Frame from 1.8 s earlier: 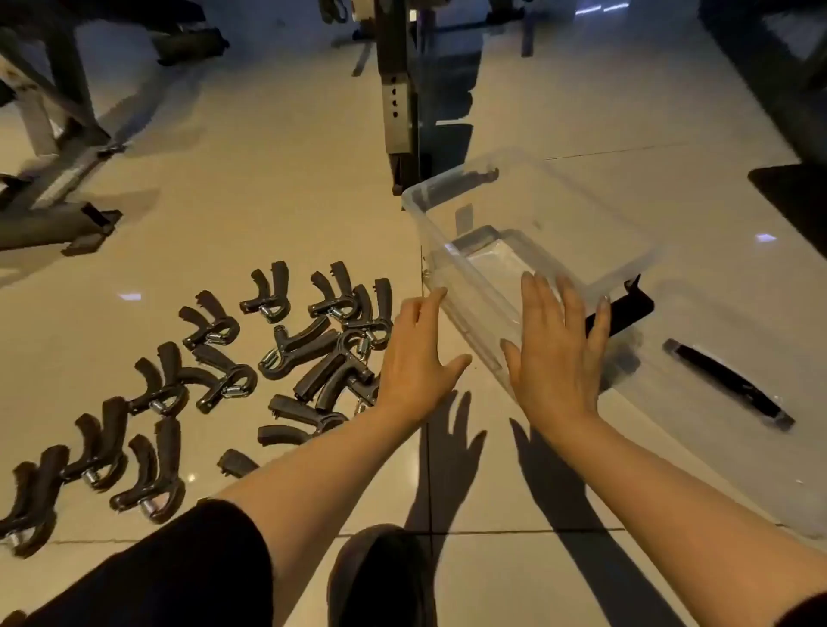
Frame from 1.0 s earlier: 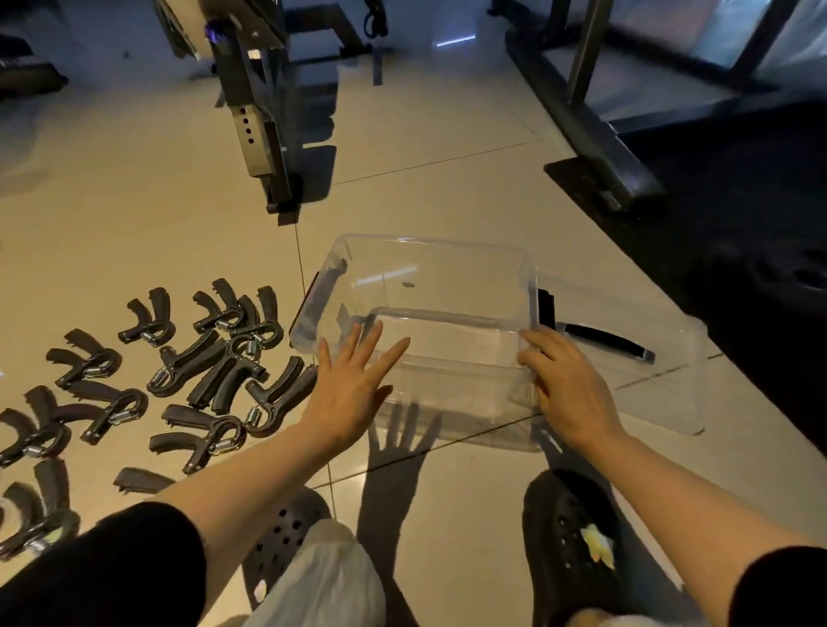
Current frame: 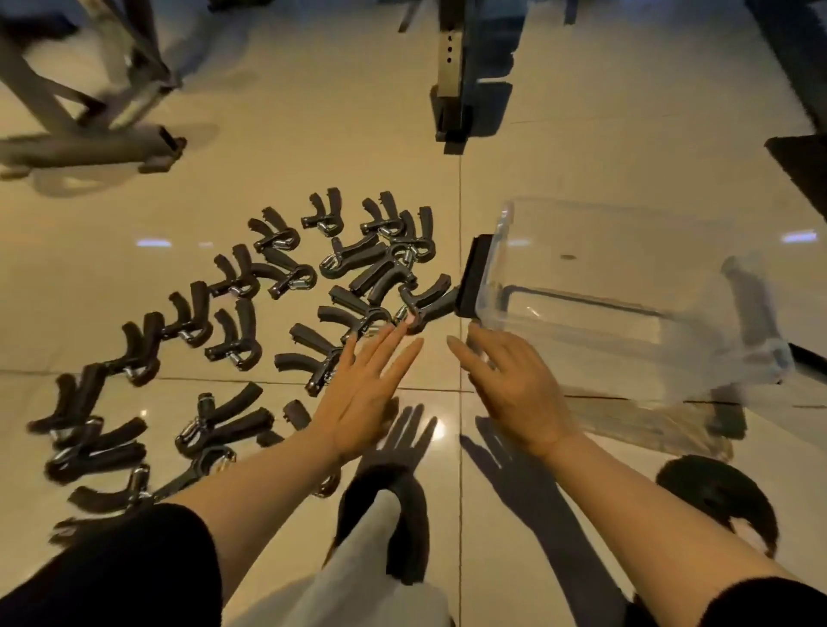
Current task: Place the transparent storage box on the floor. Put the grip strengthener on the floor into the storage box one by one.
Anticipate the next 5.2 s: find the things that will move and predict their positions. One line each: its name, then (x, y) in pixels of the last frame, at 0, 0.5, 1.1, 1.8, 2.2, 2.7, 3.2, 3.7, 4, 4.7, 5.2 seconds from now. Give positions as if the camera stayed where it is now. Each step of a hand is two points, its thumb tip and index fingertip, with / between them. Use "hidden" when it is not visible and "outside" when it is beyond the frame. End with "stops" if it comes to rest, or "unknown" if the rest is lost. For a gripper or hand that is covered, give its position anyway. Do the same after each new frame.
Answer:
black grip strengthener: (308, 440) (308, 440) (302, 452) (371, 274) (571, 154) (613, 240) (629, 234) (595, 287) (597, 298) (653, 320) (624, 351)
left hand: (400, 398)/(418, 331) (311, 497)/(281, 433) (305, 486)/(304, 444) (373, 324)/(368, 280) (513, 215)/(598, 46) (598, 252)/(630, 187) (636, 233)/(653, 157) (618, 289)/(613, 206) (623, 294)/(600, 219) (687, 318)/(653, 251) (660, 346)/(617, 288)
right hand: (473, 381)/(455, 334) (325, 462)/(313, 416) (302, 491)/(289, 438) (382, 327)/(377, 258) (590, 198)/(662, 13) (664, 263)/(672, 182) (657, 217)/(676, 165) (631, 277)/(618, 213) (637, 283)/(615, 222) (725, 298)/(749, 238) (726, 303)/(747, 244)

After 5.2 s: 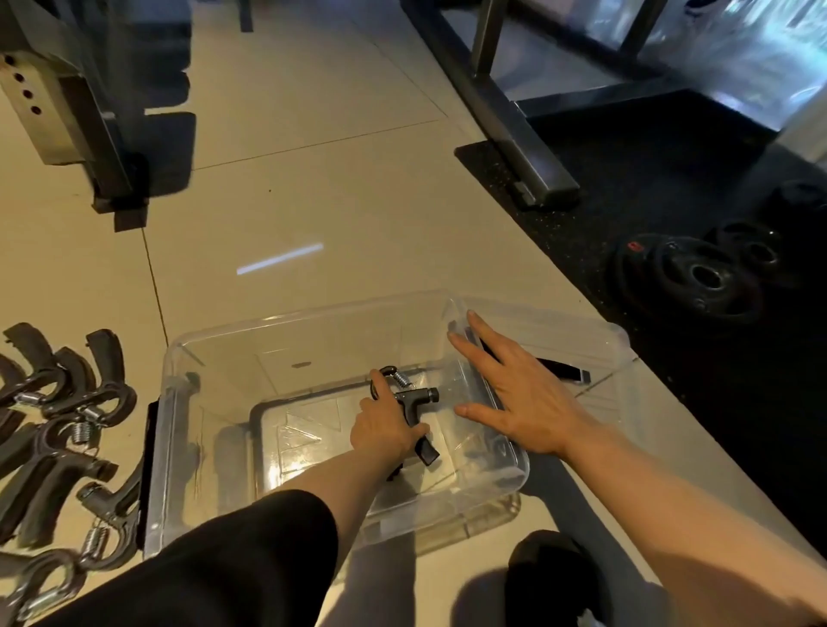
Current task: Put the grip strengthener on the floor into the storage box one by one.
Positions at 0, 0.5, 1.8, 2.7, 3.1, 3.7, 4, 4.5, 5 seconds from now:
black grip strengthener: (32, 586) (32, 586) (32, 586) outside (12, 585) outside outside (350, 339) (403, 380)
left hand: (429, 422)/(370, 368) (444, 445)/(377, 375) outside outside outside outside outside (338, 372)/(313, 285) (401, 408)/(374, 349)
right hand: (455, 408)/(452, 327) (454, 410)/(451, 329) outside outside/(8, 565) (56, 611)/(27, 549) outside outside (342, 377)/(385, 254) (421, 394)/(442, 300)

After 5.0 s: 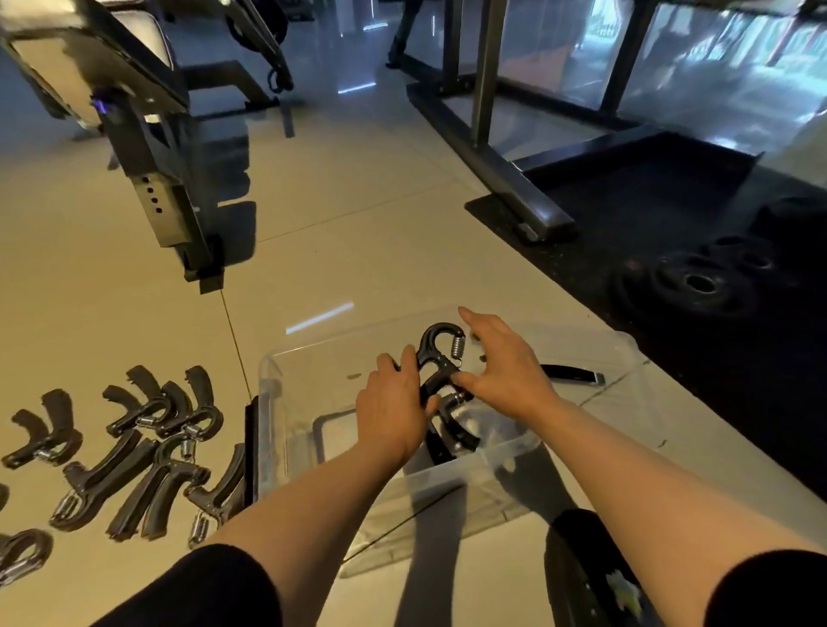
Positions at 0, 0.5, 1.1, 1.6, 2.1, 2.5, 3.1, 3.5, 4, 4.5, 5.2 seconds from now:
black grip strengthener: (435, 368) (418, 400) (396, 411) (386, 430) (387, 433) (381, 432) stops
black grip strengthener: outside outside outside outside outside outside outside outside outside outside (215, 358)
left hand: (436, 390)/(412, 347) (419, 424)/(387, 364) (409, 429)/(365, 402) (399, 438)/(353, 432) (394, 440)/(360, 430) (360, 419)/(319, 356) outside outside outside/(85, 618) outside/(2, 595) (232, 393)/(174, 292)
right hand: (450, 375)/(459, 303) (472, 387)/(459, 329) (466, 384)/(454, 330) (456, 388)/(456, 328) (455, 388)/(456, 329) (394, 410)/(396, 339) outside outside outside (72, 624)/(63, 568) (235, 389)/(212, 282)

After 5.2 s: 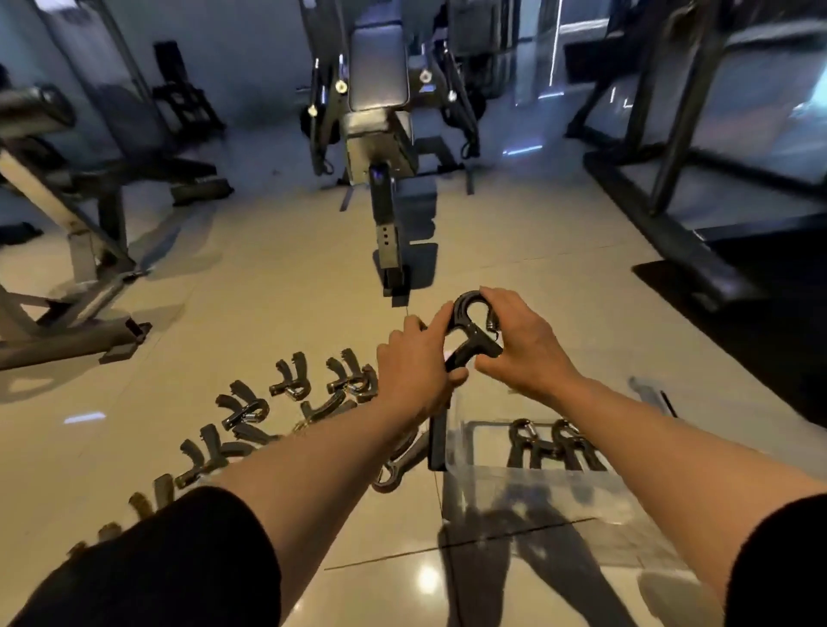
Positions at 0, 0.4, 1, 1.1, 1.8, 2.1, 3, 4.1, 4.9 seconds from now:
black grip strengthener: (468, 336) (576, 387) (587, 422) (592, 423) (588, 447) (587, 448) stops
left hand: (466, 362)/(450, 294) (584, 417)/(558, 329) (576, 438)/(562, 373) (583, 440)/(568, 379) (572, 453)/(560, 410) (591, 467)/(558, 418) (552, 435)/(522, 375) outside outside
right hand: (473, 358)/(474, 291) (587, 397)/(564, 334) (615, 394)/(600, 349) (618, 401)/(607, 354) (624, 398)/(630, 355) (623, 400)/(628, 356) (602, 405)/(600, 362) outside outside

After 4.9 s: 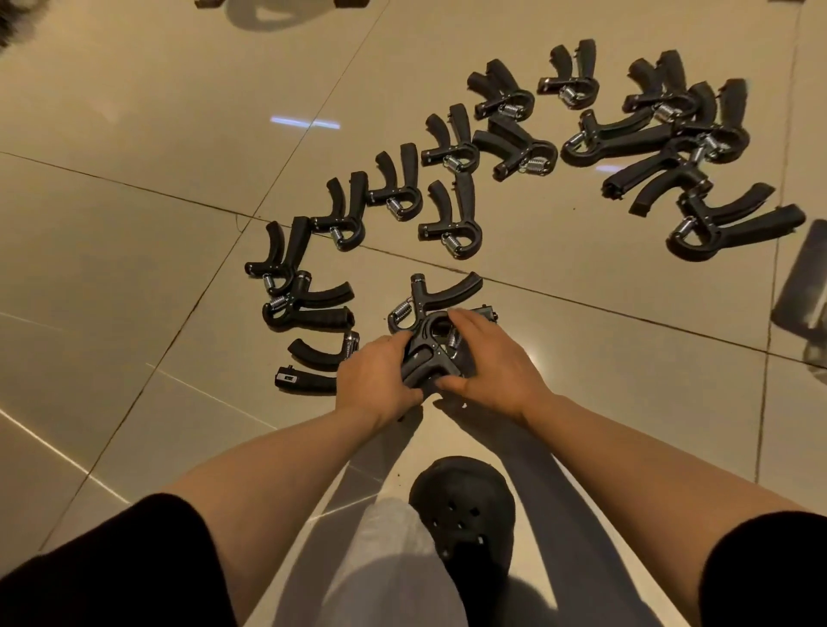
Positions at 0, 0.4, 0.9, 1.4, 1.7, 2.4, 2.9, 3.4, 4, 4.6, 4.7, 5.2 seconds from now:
black grip strengthener: (432, 349) (594, 222) hidden outside outside outside outside outside stops
left hand: (426, 386)/(413, 341) (575, 271)/(551, 190) unknown
right hand: (433, 378)/(446, 304) (594, 251)/(631, 147) unknown

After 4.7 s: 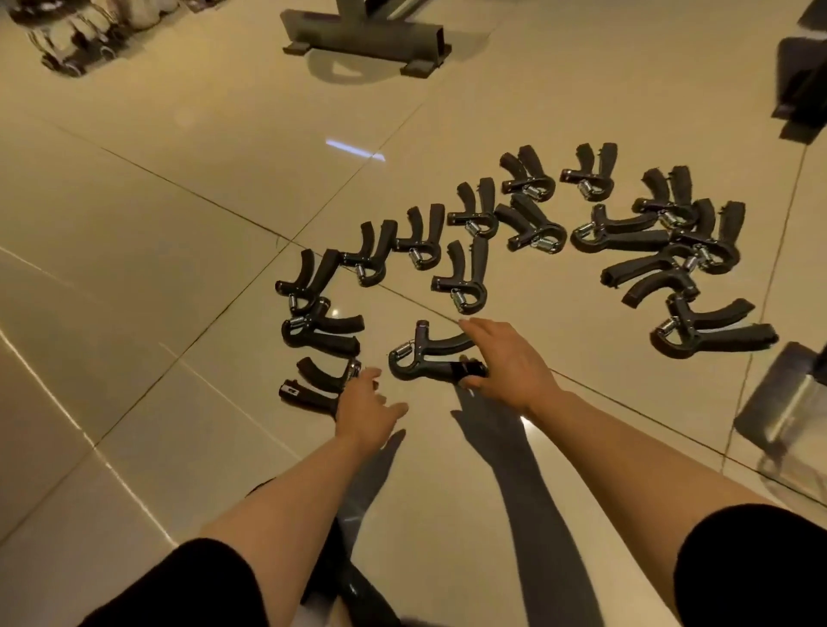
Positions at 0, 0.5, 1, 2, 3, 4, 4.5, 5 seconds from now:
black grip strengthener: (430, 356) (429, 359) (456, 341) outside outside outside outside outside
left hand: (408, 407)/(381, 372) (427, 374)/(398, 358) (463, 355)/(418, 316) outside outside outside outside outside
right hand: (459, 379)/(459, 315) (451, 384)/(450, 337) (473, 380)/(486, 327) outside outside outside outside outside

